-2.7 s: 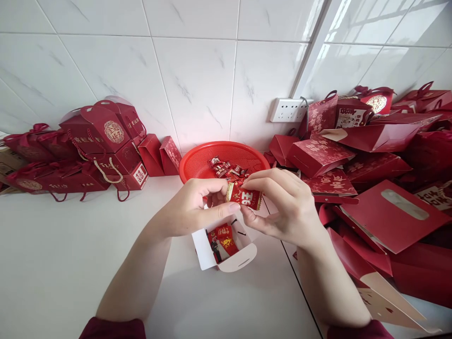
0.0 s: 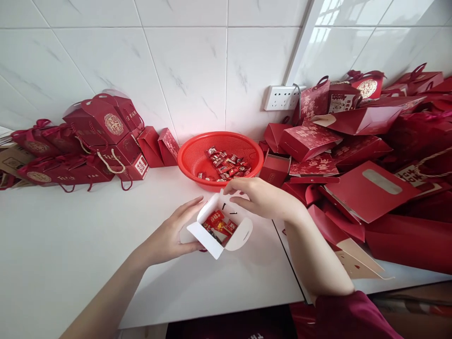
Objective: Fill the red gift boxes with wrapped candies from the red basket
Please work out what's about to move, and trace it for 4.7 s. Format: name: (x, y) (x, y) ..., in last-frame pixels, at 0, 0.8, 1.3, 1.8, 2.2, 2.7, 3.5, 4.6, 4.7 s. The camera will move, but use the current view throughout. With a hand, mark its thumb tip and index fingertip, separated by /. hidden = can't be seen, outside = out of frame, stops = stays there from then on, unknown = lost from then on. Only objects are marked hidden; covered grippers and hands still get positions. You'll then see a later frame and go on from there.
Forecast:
small red gift box with cord handle: (220, 227) (214, 220) (217, 227) (216, 226) (215, 223) (214, 225) (215, 226) (182, 214) (152, 205)
left hand: (207, 245)/(207, 201) (204, 222)/(205, 203) (216, 254)/(226, 241) (197, 229)/(198, 218) (206, 227)/(188, 195) (206, 230)/(199, 197) (215, 246)/(217, 215) (183, 220)/(183, 199) (157, 208)/(151, 192)
right hand: (236, 198)/(226, 199) (236, 228)/(230, 220) (240, 240)/(232, 221) (239, 232)/(238, 229) (237, 228)/(239, 195) (235, 232)/(228, 221) (225, 242)/(217, 212) (232, 232)/(225, 221) (232, 232)/(225, 223)

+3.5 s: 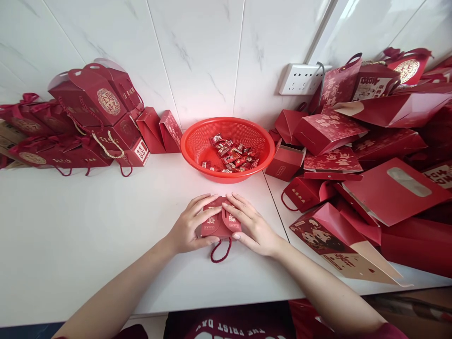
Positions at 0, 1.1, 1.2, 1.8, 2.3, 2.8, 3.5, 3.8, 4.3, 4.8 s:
small red gift box with cord handle: (221, 220) (185, 206) (152, 195) (113, 172) (114, 169) (103, 169) stops
red gift box with cartoon couple: (335, 242) (335, 242) (335, 242) (335, 242) (335, 242) (331, 230) (275, 209) (231, 223) (222, 246) (223, 205)
left hand: (219, 240)/(223, 208) (185, 211)/(186, 189) (157, 197)/(150, 180) (126, 167)/(105, 161) (125, 164)/(100, 155) (139, 142)/(124, 125) (213, 197)/(218, 187) (234, 223)/(244, 186) (210, 209)/(217, 180) (213, 213)/(230, 210)
right hand: (231, 238)/(224, 205) (239, 227)/(232, 215) (238, 227)/(231, 217) (235, 227)/(227, 221) (236, 227)/(227, 220) (331, 228)/(330, 214) (302, 218)/(291, 201) (267, 203)/(252, 216) (242, 207)/(236, 209) (244, 193)/(240, 201)

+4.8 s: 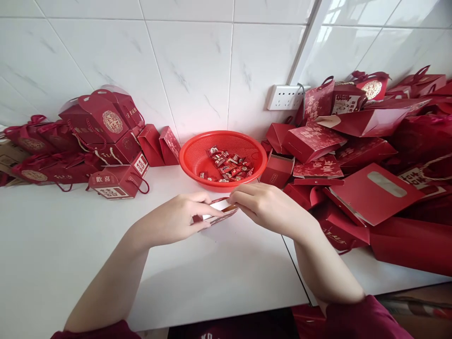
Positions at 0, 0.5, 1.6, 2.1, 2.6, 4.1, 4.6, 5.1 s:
red gift box with cartoon couple: (221, 213) (227, 218) (222, 225) (218, 226) (225, 231) (224, 221) stops
large red candy packet with black lettering: hidden hidden hidden hidden hidden hidden (228, 161) (231, 177)
left hand: (212, 220)/(227, 217) (220, 227)/(217, 228) (216, 206)/(205, 219) (209, 206)/(203, 221) (211, 211)/(210, 223) (212, 205)/(221, 210) (217, 207)/(226, 214) (207, 156)/(213, 158)
right hand: (239, 201)/(237, 208) (242, 205)/(241, 214) (231, 202)/(233, 209) (226, 216)/(217, 215) (239, 235)/(223, 215) (221, 172)/(220, 168) (221, 157)/(223, 157) (243, 175)/(241, 172)

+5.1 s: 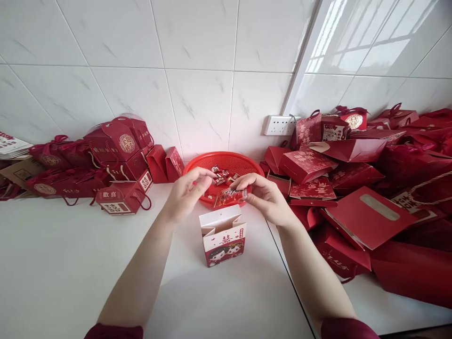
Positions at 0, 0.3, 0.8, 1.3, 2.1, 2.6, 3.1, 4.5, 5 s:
red gift box with cartoon couple: (224, 239) (224, 239) (224, 239) (224, 237) (228, 242) (226, 238) (226, 229) stops
large red candy packet with black lettering: (232, 196) (227, 199) (228, 192) (238, 195) (228, 215) (228, 220) hidden hidden hidden
left hand: (211, 177)/(217, 178) (223, 195)/(221, 204) (227, 197)/(222, 200) (228, 219)/(221, 228) (225, 237)/(236, 217) (218, 223)/(226, 220) (215, 215)/(220, 219) (222, 217)/(226, 228) (213, 184)/(211, 187)
right hand: (243, 195)/(241, 192) (244, 192)/(236, 191) (232, 198)/(230, 195) (242, 198)/(240, 194) (235, 215)/(230, 214) (239, 220)/(229, 220) (241, 217)/(235, 217) (225, 203)/(220, 196) (224, 180)/(230, 150)

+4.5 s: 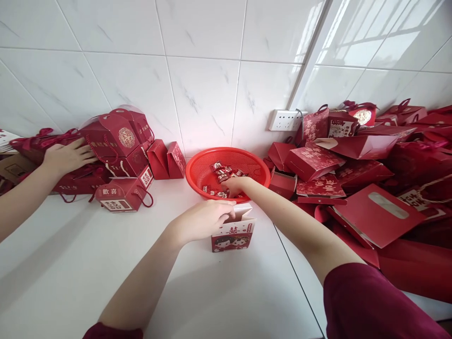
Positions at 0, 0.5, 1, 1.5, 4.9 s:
red gift box with cartoon couple: (232, 231) (234, 230) (234, 230) (234, 230) (244, 231)
pink and white wrapped candy: hidden (237, 174) (238, 181) (247, 175) hidden
left hand: (231, 215)/(236, 227) (223, 182)/(219, 184) (235, 188)/(232, 188) (226, 193)/(228, 192) (233, 242)/(239, 232)
right hand: (230, 200)/(224, 193) (233, 177)/(239, 146) (241, 188)/(239, 166) (253, 179)/(253, 160) (281, 202)/(275, 211)

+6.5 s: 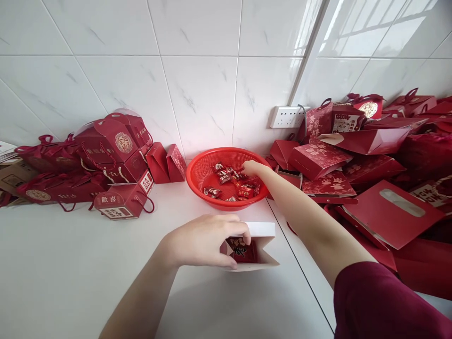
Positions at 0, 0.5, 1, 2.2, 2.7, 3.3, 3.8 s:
red gift box with cartoon couple: (249, 248) (250, 243) (252, 244) (243, 231) (255, 241) (257, 241) (258, 231)
orange-red wrapped candy: hidden hidden hidden (247, 191) (294, 218) (248, 240) hidden
left hand: (237, 270)/(247, 251) (239, 264)/(246, 247) (241, 264)/(247, 249) (241, 209)/(240, 204) (255, 264)/(255, 242) (252, 263)/(259, 242) (253, 241)/(254, 232)
right hand: (240, 176)/(242, 173) (242, 176)/(243, 174) (237, 185)/(238, 182) (259, 192)/(255, 190) (319, 210)/(306, 208) (280, 224)/(266, 224) (279, 228)/(263, 216)

